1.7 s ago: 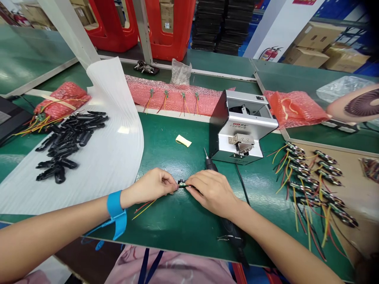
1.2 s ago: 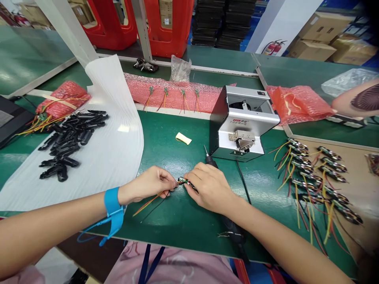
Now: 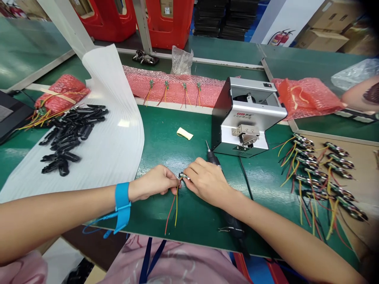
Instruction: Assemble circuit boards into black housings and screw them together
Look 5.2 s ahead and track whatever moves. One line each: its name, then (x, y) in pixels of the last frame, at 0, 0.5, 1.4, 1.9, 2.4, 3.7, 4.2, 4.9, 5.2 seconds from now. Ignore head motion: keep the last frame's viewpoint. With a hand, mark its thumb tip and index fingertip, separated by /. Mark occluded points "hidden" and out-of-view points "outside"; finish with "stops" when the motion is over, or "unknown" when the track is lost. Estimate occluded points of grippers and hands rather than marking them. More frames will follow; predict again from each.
black housing with wired circuit board: (184, 176) (184, 176) (182, 173) (182, 177) (187, 178) (188, 174) (191, 172) (195, 169) (195, 169)
left hand: (183, 184)/(178, 192) (182, 184)/(179, 192) (179, 174)/(177, 174) (182, 177)/(182, 176) (182, 177)/(184, 176) (182, 172)/(183, 176) (185, 167)/(186, 166) (189, 173)/(189, 183) (190, 173)/(190, 185)
right hand: (185, 177)/(188, 177) (185, 176)/(188, 176) (184, 177)/(188, 178) (185, 181)/(185, 176) (194, 182)/(192, 177) (192, 180)/(193, 173) (193, 176)/(189, 169) (195, 173)/(193, 165) (194, 173)/(192, 165)

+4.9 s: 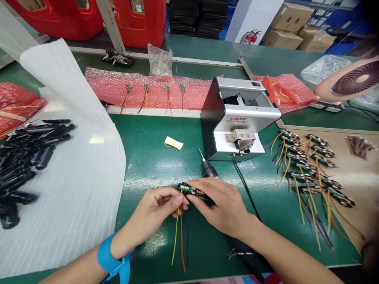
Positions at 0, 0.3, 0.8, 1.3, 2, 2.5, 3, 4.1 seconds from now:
black housing with wired circuit board: (191, 190) (191, 190) (192, 195) (188, 193) (186, 198) (183, 195) (184, 198) (186, 195)
left hand: (185, 196)/(187, 208) (187, 197)/(189, 212) (186, 193)/(184, 208) (183, 191)/(180, 207) (187, 201)/(181, 218) (185, 195)/(173, 214) (186, 199)/(174, 217) (178, 201)/(181, 200)
right hand: (192, 195)/(188, 185) (192, 195)/(188, 185) (188, 202)/(184, 190) (190, 199)/(189, 189) (187, 204)/(183, 195) (186, 209)/(180, 188) (189, 195)/(186, 195) (191, 200)/(187, 191)

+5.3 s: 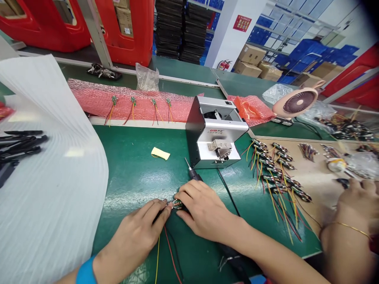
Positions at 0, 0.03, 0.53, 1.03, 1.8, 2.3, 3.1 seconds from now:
black electric screwdriver: (217, 230) (217, 230) (219, 231) outside (372, 100) (362, 124) (351, 125)
left hand: (159, 217)/(171, 207) (159, 217)/(171, 207) (162, 217)/(170, 208) (171, 216)/(173, 206) (169, 212)/(175, 206) (165, 210)/(175, 206) (163, 211)/(175, 206)
right hand: (180, 209)/(178, 201) (181, 209)/(178, 199) (216, 231)/(205, 231) outside (253, 127)/(280, 115) (264, 119)/(292, 114) (261, 120)/(288, 116)

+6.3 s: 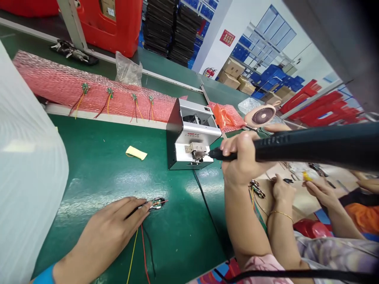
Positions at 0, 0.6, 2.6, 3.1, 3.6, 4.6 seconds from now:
black electric screwdriver: (296, 147) (291, 158) hidden (221, 215) (269, 241) (258, 164)
left hand: (140, 214)/(150, 206) (145, 213)/(151, 204) (150, 211)/(154, 202) (151, 213)/(154, 207) (150, 212)/(153, 206) (152, 209)/(154, 197)
right hand: (245, 130)/(254, 139) (236, 153)/(259, 147) unknown

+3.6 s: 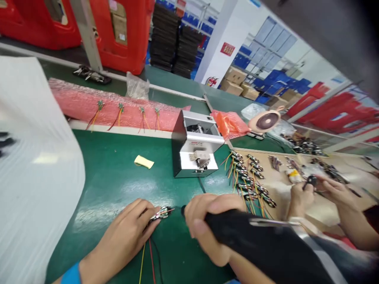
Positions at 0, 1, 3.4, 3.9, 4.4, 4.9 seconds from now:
black electric screwdriver: (269, 245) (256, 171) hidden hidden (216, 184) (311, 146)
left hand: (158, 218)/(161, 212) (160, 215)/(162, 202) (158, 216)/(159, 209) (156, 217)/(160, 211) (158, 215)/(160, 209) (158, 213)/(159, 205)
right hand: (194, 208)/(213, 201) (200, 175)/(216, 169) unknown

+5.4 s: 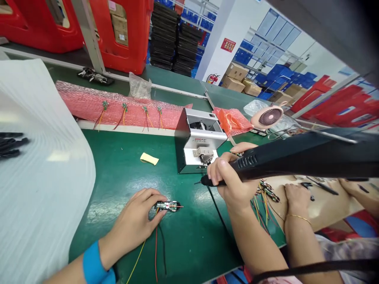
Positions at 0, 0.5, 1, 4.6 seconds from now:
black electric screwdriver: (287, 156) (253, 161) (290, 170) hidden
left hand: (164, 209)/(167, 202) (165, 208)/(167, 201) (169, 215)/(176, 202) (162, 211)/(165, 203)
right hand: (220, 160)/(236, 154) (218, 165)/(226, 159) (225, 174)/(238, 166) unknown

